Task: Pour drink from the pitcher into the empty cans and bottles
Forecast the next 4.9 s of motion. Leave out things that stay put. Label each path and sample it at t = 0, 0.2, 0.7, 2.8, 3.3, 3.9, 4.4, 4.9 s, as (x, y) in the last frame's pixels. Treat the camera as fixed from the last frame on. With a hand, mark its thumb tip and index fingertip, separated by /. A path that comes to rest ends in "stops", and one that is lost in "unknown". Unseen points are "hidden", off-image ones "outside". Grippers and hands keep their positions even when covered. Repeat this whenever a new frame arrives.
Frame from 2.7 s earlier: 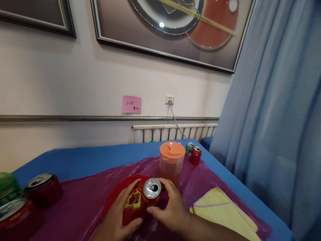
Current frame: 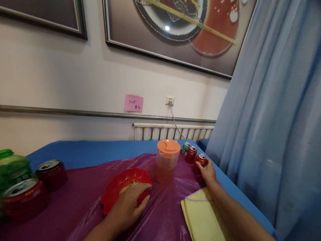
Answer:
red drink can: (27, 199) (27, 199) (27, 199) (9, 212) (91, 166) (131, 185) (128, 195) (122, 189)
left hand: (147, 197)/(152, 188) (146, 194)/(151, 187) (143, 195)/(149, 188) (114, 191)/(119, 187) unknown
right hand: (201, 161)/(203, 159) (201, 159)/(204, 158) (199, 159)/(202, 157) outside/(19, 196) (85, 171)/(103, 150) (133, 191)/(135, 162) (129, 204)/(131, 173) (119, 206)/(131, 174)

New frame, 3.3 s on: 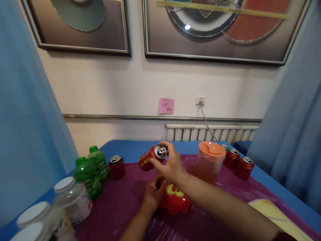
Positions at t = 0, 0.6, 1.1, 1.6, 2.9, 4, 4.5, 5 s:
red drink can: (152, 158) (182, 178) (183, 187) (174, 181) (169, 178) (173, 179) stops
right hand: (151, 161)/(159, 145) (188, 184)/(185, 158) (189, 196)/(186, 167) (177, 196)/(181, 169) (217, 148)/(215, 148) (217, 148)/(213, 148) (215, 140)/(216, 147) (212, 142)/(214, 147)

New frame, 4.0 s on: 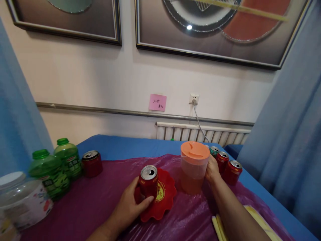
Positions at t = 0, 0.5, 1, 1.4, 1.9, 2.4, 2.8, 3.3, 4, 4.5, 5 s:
red drink can: (148, 183) (149, 184) (149, 185) (151, 187) (151, 188) stops
clear pitcher with orange lid: (194, 168) (188, 164) (189, 172) (193, 173) (192, 175) stops
left hand: (152, 195)/(150, 176) (151, 198)/(150, 180) (152, 201)/(152, 179) (154, 204)/(153, 182) (154, 205)/(153, 185) (154, 207)/(153, 184) (154, 208)/(155, 184) (155, 208)/(154, 185) stops
right hand: (204, 151)/(200, 151) (200, 141)/(201, 149) (195, 143)/(198, 149) (195, 146)/(200, 151) (194, 146)/(199, 151) (193, 147)/(198, 151) (191, 149)/(197, 151) stops

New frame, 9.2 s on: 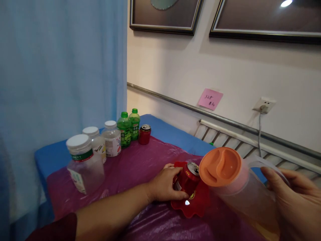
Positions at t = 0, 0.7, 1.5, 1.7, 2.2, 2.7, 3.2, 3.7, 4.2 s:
clear pitcher with orange lid: (243, 192) (235, 190) (237, 190) (237, 190) (238, 190) (241, 191) stops
right hand: (260, 169)/(266, 171) (256, 165)/(260, 169) (255, 164)/(259, 168) (256, 165)/(259, 169) (257, 167)/(263, 169) stops

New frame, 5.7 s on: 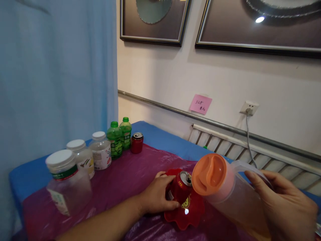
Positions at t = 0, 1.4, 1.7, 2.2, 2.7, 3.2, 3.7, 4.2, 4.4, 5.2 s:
left hand: (180, 210)/(183, 188) (180, 210)/(184, 187) (180, 211)/(184, 187) (180, 212)/(184, 187) (181, 211)/(184, 186) (181, 211)/(184, 187) (182, 210)/(185, 185) (179, 209)/(183, 182) stops

